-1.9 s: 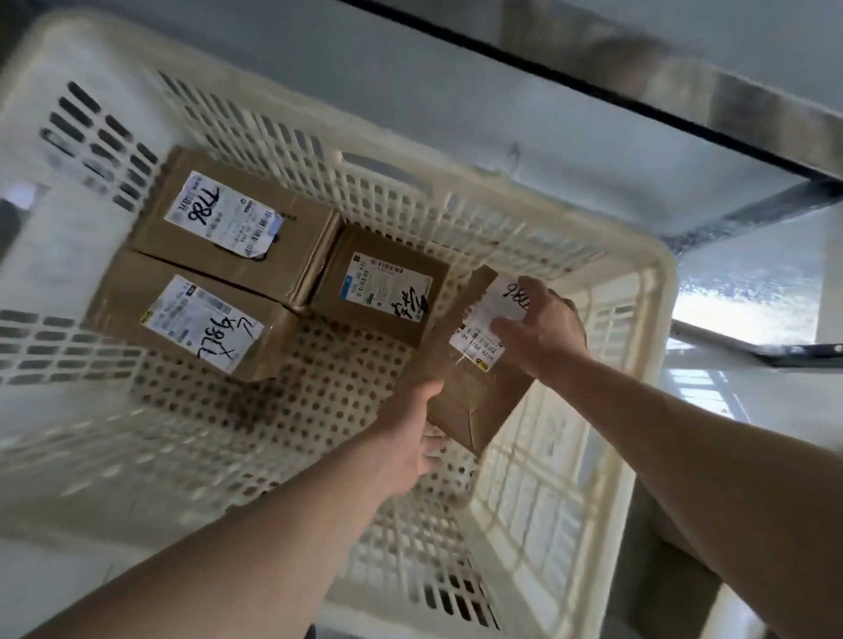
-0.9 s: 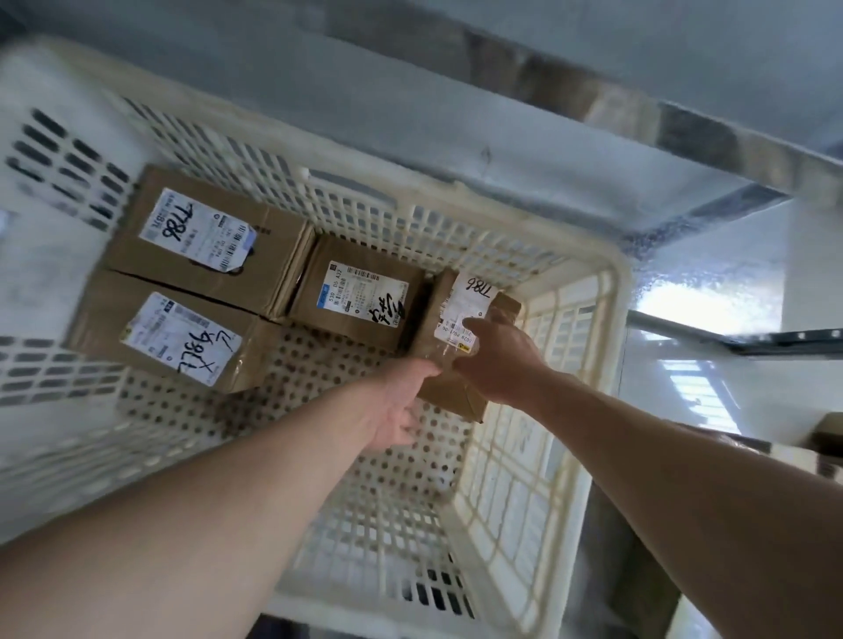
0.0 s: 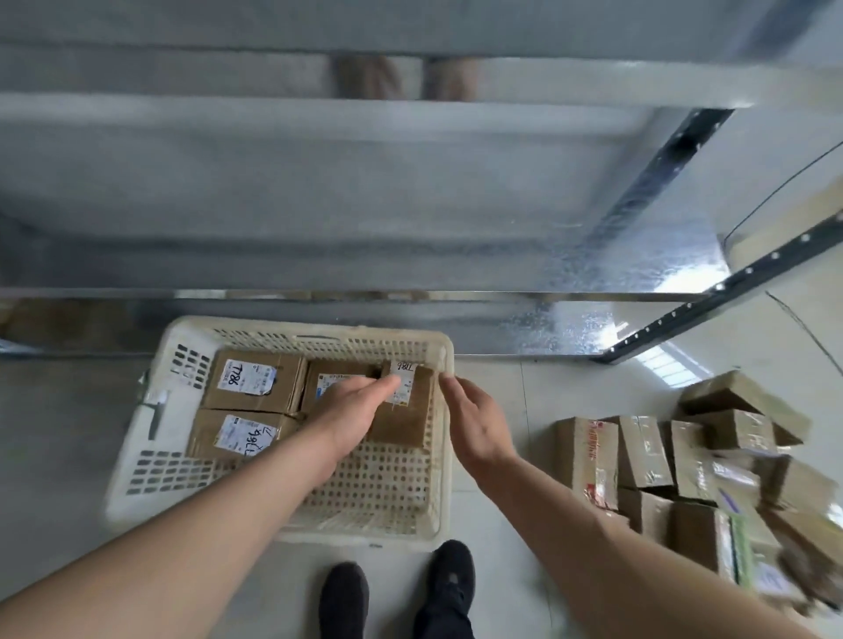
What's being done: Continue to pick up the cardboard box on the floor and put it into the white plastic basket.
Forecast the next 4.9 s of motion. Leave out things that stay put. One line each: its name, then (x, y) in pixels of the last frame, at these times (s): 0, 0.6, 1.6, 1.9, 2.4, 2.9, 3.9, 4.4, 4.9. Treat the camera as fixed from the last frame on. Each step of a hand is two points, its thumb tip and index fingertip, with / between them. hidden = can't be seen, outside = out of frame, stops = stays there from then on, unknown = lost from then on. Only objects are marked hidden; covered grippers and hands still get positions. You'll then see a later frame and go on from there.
cardboard box with red-printed tape: (587, 461) (587, 461) (587, 461) (587, 461) (587, 461) (592, 462) (571, 457) (571, 452) (562, 440)
left hand: (397, 370)/(397, 377) (629, 483)/(602, 482) outside outside (710, 437)/(678, 441) (619, 437)/(618, 446) (585, 433)/(576, 442) (563, 431)/(542, 442) (550, 425)/(532, 436)
right hand: (441, 370)/(430, 385) (695, 493)/(656, 478) outside outside (766, 458)/(742, 458) (642, 447)/(634, 450) (617, 472)/(620, 455) (616, 463)/(621, 442) (604, 448)/(610, 421)

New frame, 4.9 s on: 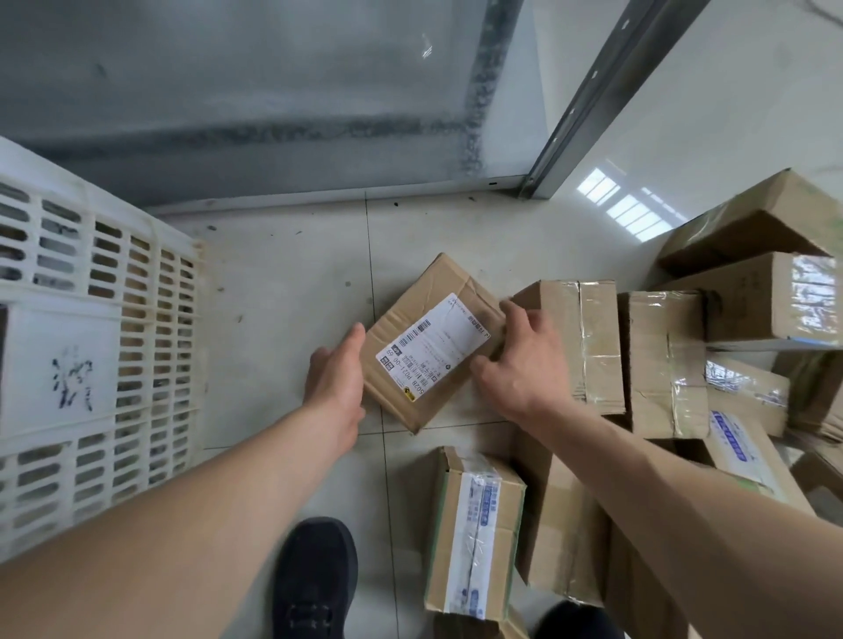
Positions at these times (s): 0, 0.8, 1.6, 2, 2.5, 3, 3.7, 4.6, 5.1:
cardboard box with red-printed tape: (432, 343) (381, 317) hidden hidden hidden outside outside outside outside
left hand: (361, 321)/(350, 344) (166, 156)/(273, 247) unknown
right hand: (477, 358)/(502, 301) (542, 311)/(569, 349) unknown

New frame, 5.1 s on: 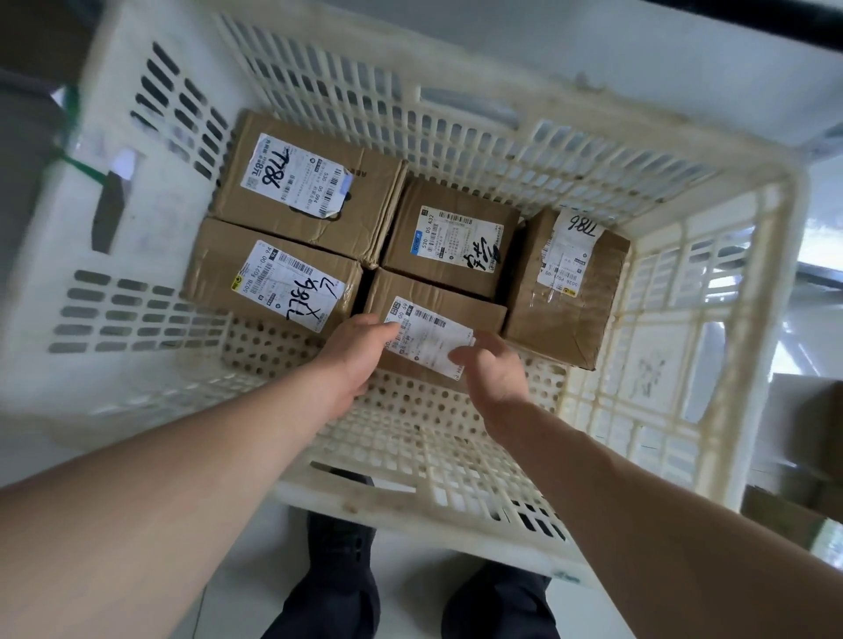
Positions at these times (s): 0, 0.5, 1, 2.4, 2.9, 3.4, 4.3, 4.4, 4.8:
left hand: (397, 321)/(379, 311) (499, 308)/(448, 290) unknown
right hand: (455, 356)/(462, 332) (640, 410)/(594, 336) unknown

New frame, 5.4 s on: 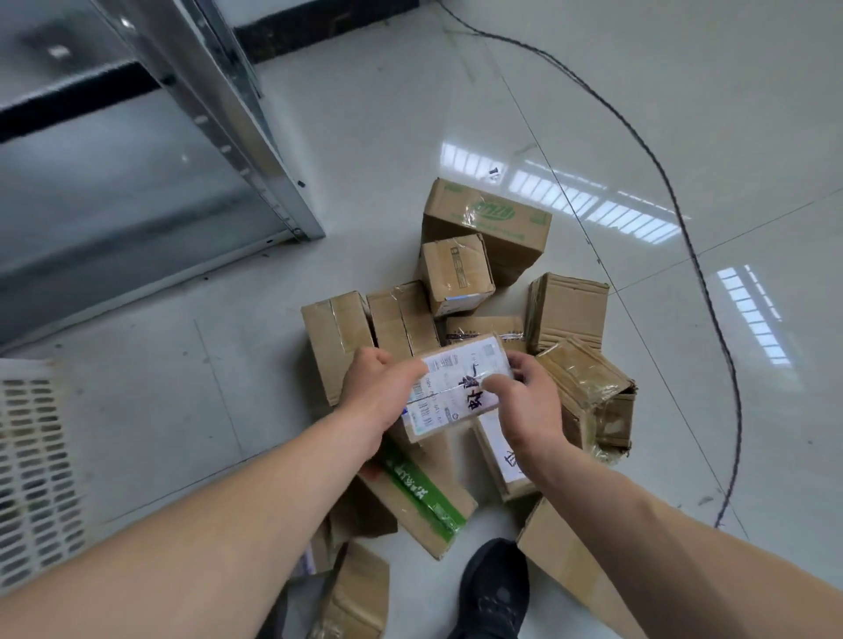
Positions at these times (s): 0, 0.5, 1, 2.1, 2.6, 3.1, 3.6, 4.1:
small flat box with large label and blue tape: (454, 386) (226, 319) hidden hidden hidden outside outside outside
left hand: (428, 362)/(406, 362) (45, 275)/(101, 304) unknown
right hand: (483, 386)/(488, 361) (301, 305)/(313, 303) unknown

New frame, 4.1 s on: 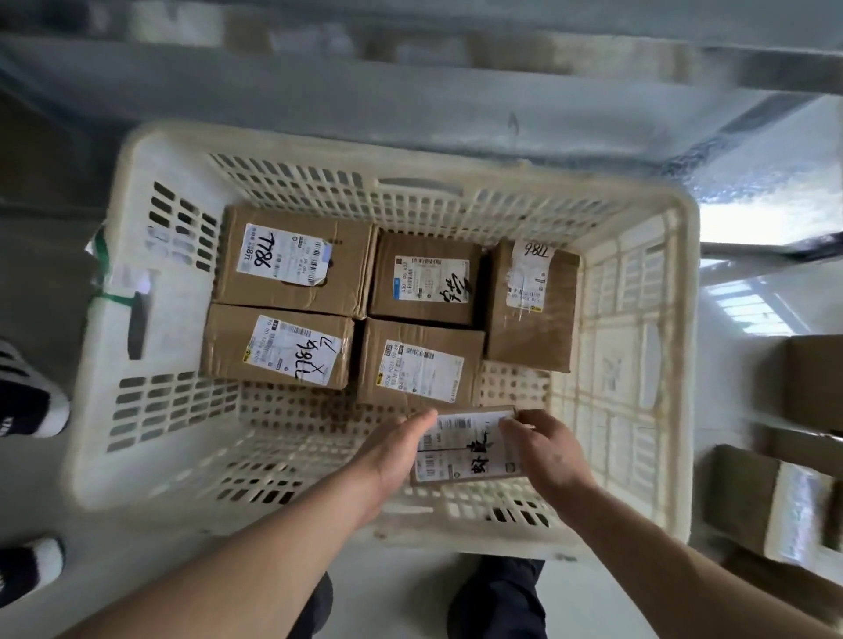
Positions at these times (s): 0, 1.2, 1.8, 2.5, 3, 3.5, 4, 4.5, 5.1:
small flat box with large label and blue tape: (466, 445) (267, 419) (267, 406) (248, 409) (231, 424) (231, 424) hidden hidden hidden
left hand: (436, 400)/(439, 420) (255, 393)/(254, 393) (246, 403)/(265, 400) (267, 403)/(270, 400) (337, 285)/(388, 347) unknown
right hand: (500, 419)/(501, 424) (273, 425)/(298, 421) (278, 423)/(319, 391) (294, 413)/(305, 417) (544, 315)/(474, 351) unknown

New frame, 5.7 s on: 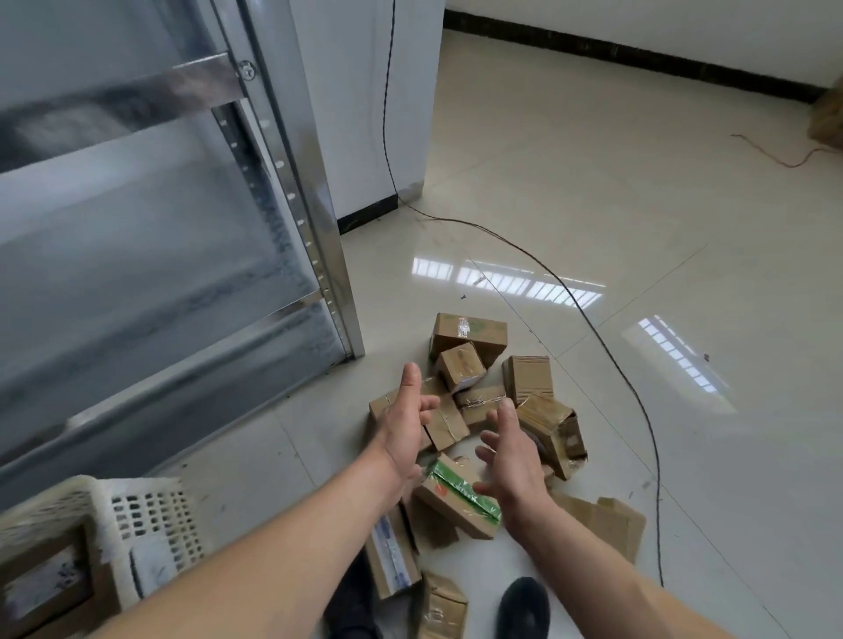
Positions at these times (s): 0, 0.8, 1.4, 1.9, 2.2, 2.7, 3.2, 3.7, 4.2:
small cardboard box with dark patterned tape: (481, 403) (481, 403) (480, 412) (484, 413) (486, 414) (487, 417) (471, 395) (388, 412) (251, 586)
left hand: (412, 364)/(442, 395) (447, 382)/(464, 400) (449, 386)/(464, 401) (471, 390)/(471, 401) (476, 386)/(469, 403) (468, 387)/(478, 408) (435, 365)/(463, 382) (322, 372)/(372, 395) (102, 581)/(201, 586)
right hand: (507, 400)/(484, 409) (474, 419)/(483, 396) (482, 432)/(477, 404) (492, 430)/(488, 418) (493, 414)/(496, 406) (506, 419)/(506, 410) (499, 371)/(494, 381) (443, 357)/(430, 391) (313, 476)/(326, 513)

